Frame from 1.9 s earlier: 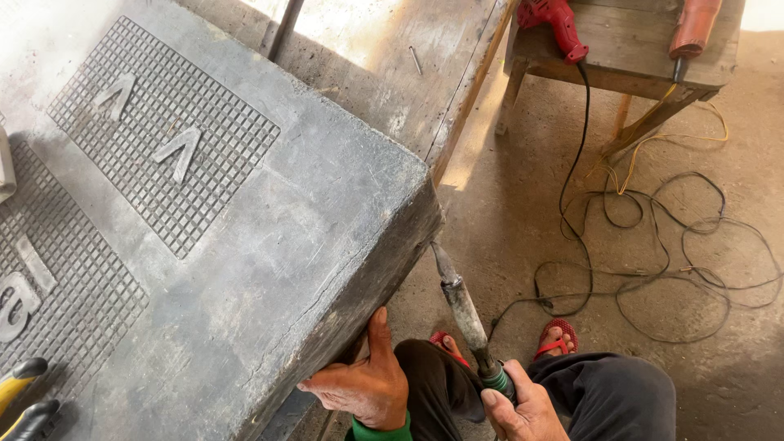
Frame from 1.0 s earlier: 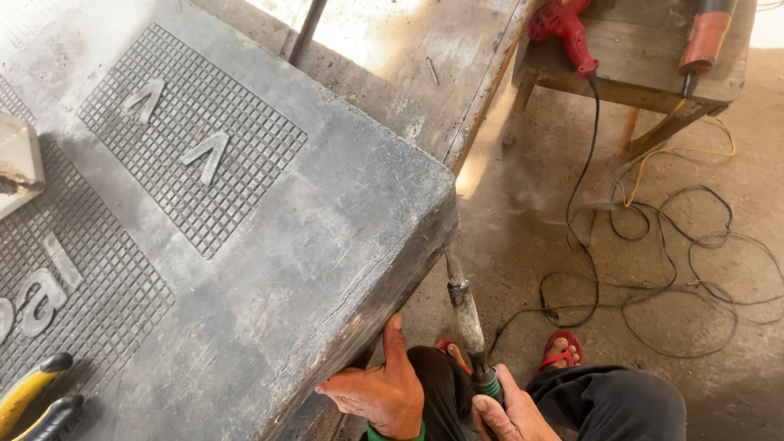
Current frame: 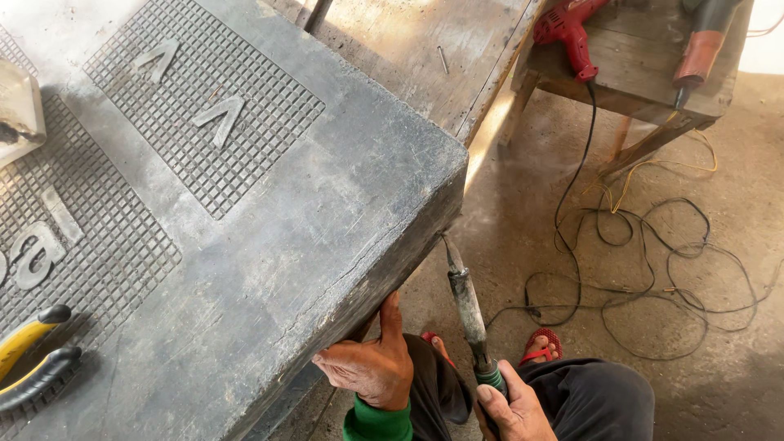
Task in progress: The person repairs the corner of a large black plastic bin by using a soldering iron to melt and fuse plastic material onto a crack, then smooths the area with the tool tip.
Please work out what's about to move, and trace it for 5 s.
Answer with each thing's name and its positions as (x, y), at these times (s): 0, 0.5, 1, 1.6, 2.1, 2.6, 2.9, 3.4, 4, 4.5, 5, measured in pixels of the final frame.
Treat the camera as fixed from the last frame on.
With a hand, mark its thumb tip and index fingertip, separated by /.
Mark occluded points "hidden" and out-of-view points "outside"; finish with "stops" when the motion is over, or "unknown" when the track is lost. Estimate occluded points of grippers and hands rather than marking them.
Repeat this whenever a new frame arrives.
left hand: (387, 299)/(311, 346) (396, 299)/(312, 318) (396, 299)/(310, 330) (395, 298)/(322, 340) (391, 292)/(314, 338) (398, 297)/(321, 315) (397, 296)/(326, 311) (397, 297)/(322, 308) (394, 298)/(311, 316) (392, 293)/(304, 334) (388, 305)/(311, 348)
right hand: (481, 390)/(478, 383) (480, 402)/(484, 363) (471, 395)/(474, 372) (471, 384)/(467, 377) (474, 390)/(466, 385) (473, 398)/(473, 383) (471, 400)/(472, 380) (468, 398)/(473, 384) (478, 393)/(468, 381) (472, 393)/(464, 371) (469, 388)/(474, 354)

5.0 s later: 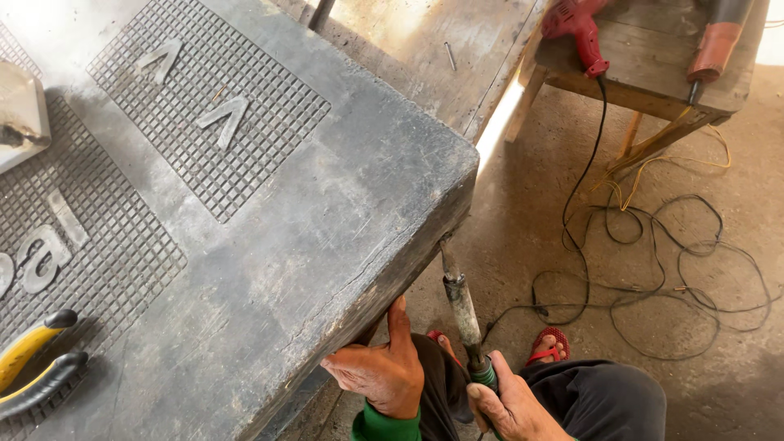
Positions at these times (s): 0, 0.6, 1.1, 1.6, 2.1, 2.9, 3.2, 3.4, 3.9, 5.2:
soldering iron with green handle: (468, 326) (468, 328) (469, 329) (473, 330) (466, 334) (471, 338) (469, 339) (467, 339) (477, 336) (468, 343)
left hand: (395, 307)/(318, 351) (399, 304)/(321, 319) (398, 308)/(335, 322) (390, 299)/(317, 350) (393, 296)/(313, 342) (404, 296)/(315, 329) (405, 297)/(322, 319) (404, 302)/(327, 319) (398, 294)/(318, 301) (404, 298)/(333, 305)
right hand: (475, 390)/(480, 356) (469, 390)/(473, 370) (469, 384)/(473, 370) (481, 388)/(475, 380) (480, 391)/(470, 392) (479, 415)/(467, 393) (476, 413)/(465, 390) (474, 417)/(467, 389) (491, 408)/(483, 389) (476, 421)/(466, 403)

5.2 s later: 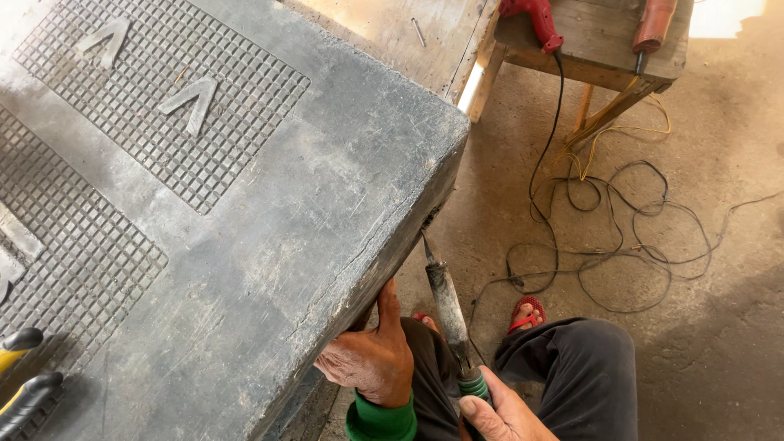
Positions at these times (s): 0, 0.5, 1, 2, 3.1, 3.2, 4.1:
soldering iron with green handle: (453, 325) (451, 324) (448, 320) (436, 331) (434, 329) (437, 326) (430, 335)
left hand: (388, 285)/(316, 299) (389, 285)/(317, 296) (383, 289)/(337, 310) (375, 288)/(287, 305) (380, 287)/(296, 301) (378, 286)/(293, 302) (378, 288)/(299, 296)
right hand: (468, 400)/(456, 383) (467, 397)/(455, 369) (461, 392)/(447, 381) (458, 404)/(446, 385) (447, 396)/(438, 376) (451, 389)/(444, 375) (447, 405)/(435, 390)

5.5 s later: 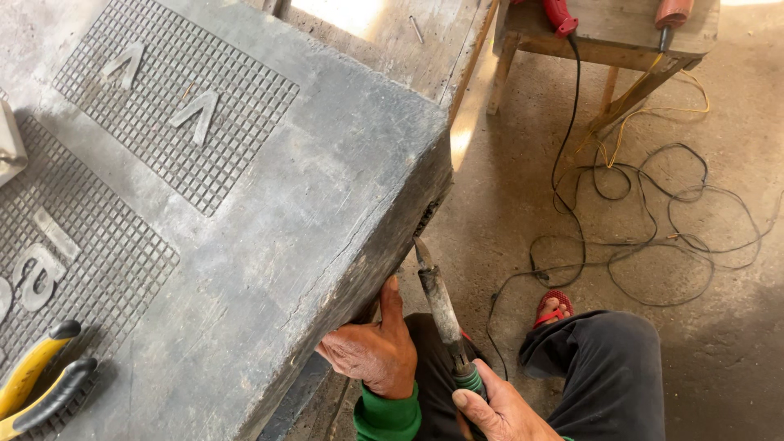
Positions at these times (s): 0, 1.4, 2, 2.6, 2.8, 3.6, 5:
left hand: (393, 285)/(319, 294) (386, 286)/(302, 307) (378, 294)/(299, 317) (374, 295)/(293, 320) (377, 298)/(305, 326) (376, 296)/(305, 297) (379, 298)/(301, 326)
right hand: (462, 396)/(453, 382) (459, 399)/(450, 387) (459, 385)/(454, 370) (464, 383)/(457, 367) (464, 382)/(458, 367) (459, 375)/(466, 362) (467, 374)/(468, 365)

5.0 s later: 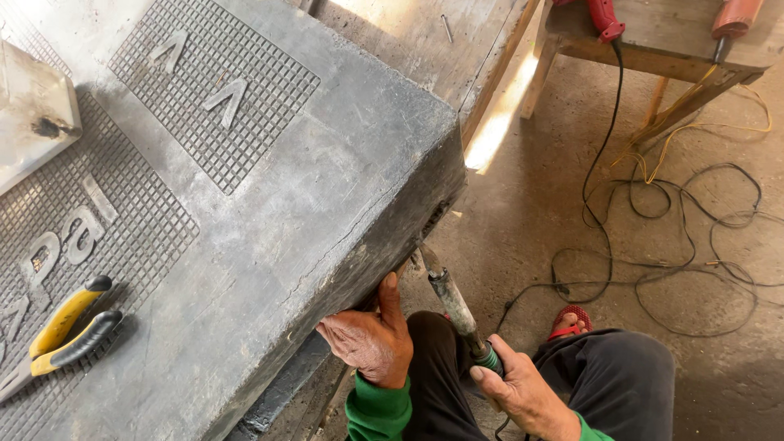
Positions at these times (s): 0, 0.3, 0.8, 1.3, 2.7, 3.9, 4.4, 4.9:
left hand: (392, 287)/(315, 304) (387, 285)/(334, 282) (391, 276)/(331, 282) (389, 283)/(312, 290) (394, 280)/(309, 300) (395, 285)/(319, 292) (394, 283)/(329, 287) (384, 286)/(330, 281)
right hand: (474, 372)/(476, 364) (474, 363)/(487, 357) (478, 354)/(483, 338) (472, 342)/(479, 327) (489, 365)/(493, 354) (466, 373)/(472, 355) (461, 376)/(467, 360) (469, 389)/(471, 373)

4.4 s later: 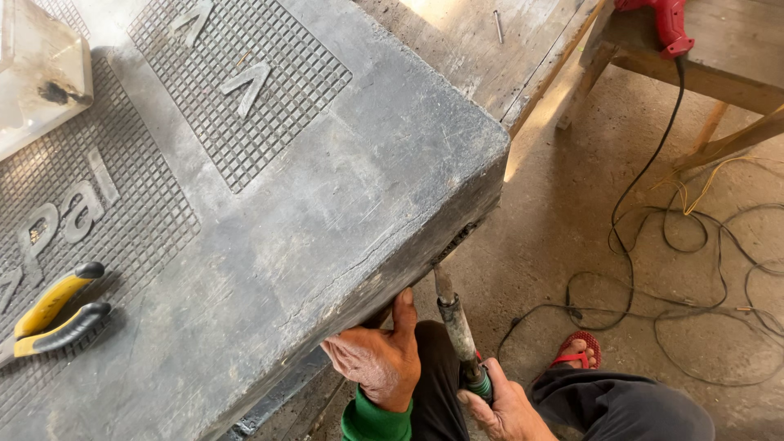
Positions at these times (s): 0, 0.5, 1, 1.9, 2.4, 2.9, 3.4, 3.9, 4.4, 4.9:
soldering iron with green handle: (463, 342) (464, 348) (457, 346) (472, 357) (466, 349) (435, 338) (426, 327) (426, 330) stops
left hand: (406, 296)/(339, 293) (395, 301)/(340, 289) (397, 300)/(329, 288) (378, 303)/(339, 294) (370, 305)/(367, 293) (379, 303)/(358, 293) (379, 301)/(364, 305) (382, 300)/(364, 304) (378, 298)/(365, 304) (377, 298)/(360, 299)
right hand: (463, 393)/(470, 376) (469, 407)/(473, 391) (456, 413)/(459, 379) (459, 428)/(467, 394) (456, 418)/(467, 379) (430, 403)/(448, 362) (416, 385)/(433, 346) (419, 392)/(427, 352) stops

